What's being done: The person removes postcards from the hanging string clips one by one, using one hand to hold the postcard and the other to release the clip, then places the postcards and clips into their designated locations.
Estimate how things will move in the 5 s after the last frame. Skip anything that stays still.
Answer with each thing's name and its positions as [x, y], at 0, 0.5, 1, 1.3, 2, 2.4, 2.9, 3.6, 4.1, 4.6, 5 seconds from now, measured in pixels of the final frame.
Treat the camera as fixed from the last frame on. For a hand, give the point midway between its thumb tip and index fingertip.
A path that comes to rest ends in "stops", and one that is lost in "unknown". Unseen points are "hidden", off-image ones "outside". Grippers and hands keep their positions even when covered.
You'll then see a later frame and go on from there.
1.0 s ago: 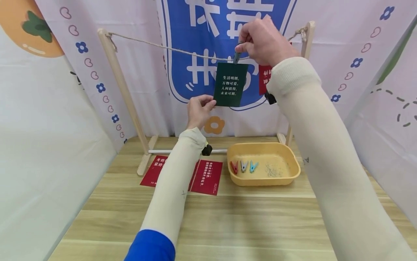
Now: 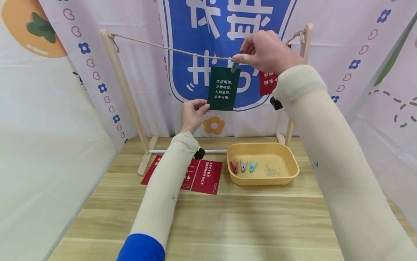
dark green postcard: [223, 88] [222, 91] [220, 94] [219, 96] [218, 100] [217, 102] [215, 109] [213, 119] [211, 128] [207, 142] [205, 153]
dark teal clothespin: [235, 65] [235, 75] [234, 84] [237, 88] [240, 102] [242, 111] [244, 120] [246, 131] [250, 138] [257, 148] [259, 151]
left hand: [203, 104] [202, 106] [200, 108] [199, 110] [197, 114] [196, 117] [194, 123] [193, 133] [190, 141] [186, 154] [184, 166]
right hand: [232, 57] [231, 68] [231, 78] [234, 84] [236, 97] [238, 107] [239, 117] [241, 127] [244, 134] [250, 143] [252, 145]

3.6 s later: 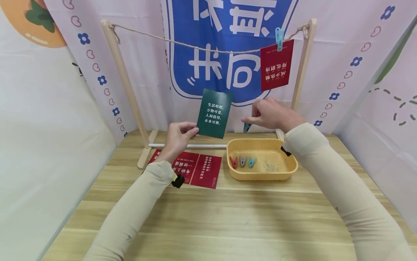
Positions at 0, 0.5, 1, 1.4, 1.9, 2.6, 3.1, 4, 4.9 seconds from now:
dark green postcard: [214, 114] [211, 123] [207, 137] [206, 148] [211, 165] [215, 186] [218, 196] [228, 200] [229, 200]
dark teal clothespin: [247, 126] [250, 133] [257, 144] [258, 147] [262, 151] [264, 157] [263, 160] stops
left hand: [193, 128] [190, 136] [186, 148] [184, 160] [189, 177] [191, 195] [197, 204] [207, 210] [207, 212]
right hand: [242, 123] [245, 129] [250, 139] [251, 140] [255, 145] [257, 152] [257, 154] stops

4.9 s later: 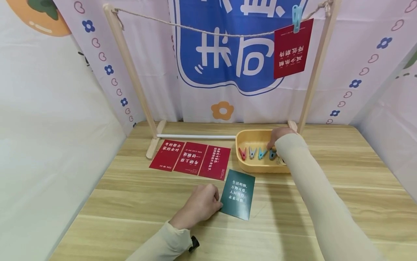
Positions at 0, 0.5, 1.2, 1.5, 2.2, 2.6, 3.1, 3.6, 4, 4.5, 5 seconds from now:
left hand: [214, 205] [217, 203] [217, 181] [215, 171] [217, 152] [216, 143] [219, 132] [225, 123] [235, 115] [246, 107] [252, 95]
right hand: [265, 148] [267, 147] [263, 135] [261, 135] [259, 121] [264, 117] [275, 100] [286, 81] [289, 66] [291, 44] [292, 25]

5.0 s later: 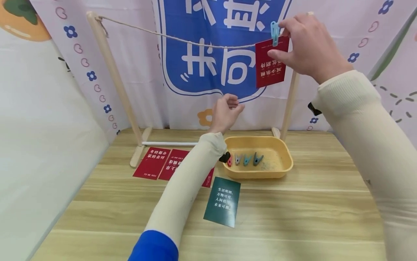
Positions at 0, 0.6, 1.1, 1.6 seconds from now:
left hand: [236, 103] [247, 94] [251, 85] [256, 87]
right hand: [270, 39] [272, 31] [269, 29] [271, 26]

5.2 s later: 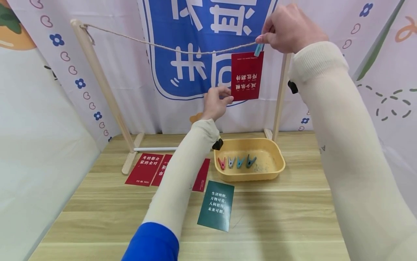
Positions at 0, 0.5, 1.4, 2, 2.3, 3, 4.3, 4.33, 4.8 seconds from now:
red postcard with two lines of white text: [247, 76] [242, 82] [231, 93] [231, 97] [231, 101] [229, 110] [221, 132] [221, 133] [217, 141]
light blue clothespin: [259, 49] [253, 55] [253, 79] [255, 94] [257, 100] [259, 114] [259, 135] [259, 135] [260, 141]
left hand: [227, 96] [224, 100] [214, 111] [213, 115] [212, 119] [209, 127] [201, 147] [201, 148] [197, 156]
right hand: [254, 38] [248, 45] [248, 72] [249, 89] [251, 96] [254, 110] [255, 130] [255, 130] [255, 136]

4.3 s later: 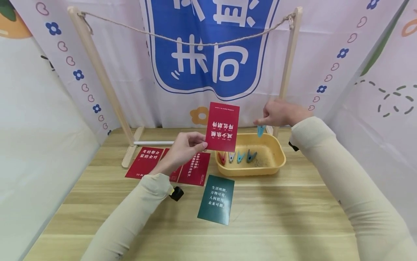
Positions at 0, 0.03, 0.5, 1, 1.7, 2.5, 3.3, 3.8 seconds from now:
red postcard with two lines of white text: [222, 127] [222, 128] [218, 136] [223, 149] [230, 166] [237, 185] [244, 201] [246, 204]
light blue clothespin: [261, 130] [261, 131] [261, 137] [262, 144] [264, 149] [265, 153] [265, 157] [264, 156]
left hand: [202, 142] [202, 143] [198, 151] [203, 164] [210, 182] [216, 199] [223, 213] [226, 215]
right hand: [257, 125] [257, 125] [256, 131] [256, 137] [256, 143] [255, 144] [257, 148] [256, 150]

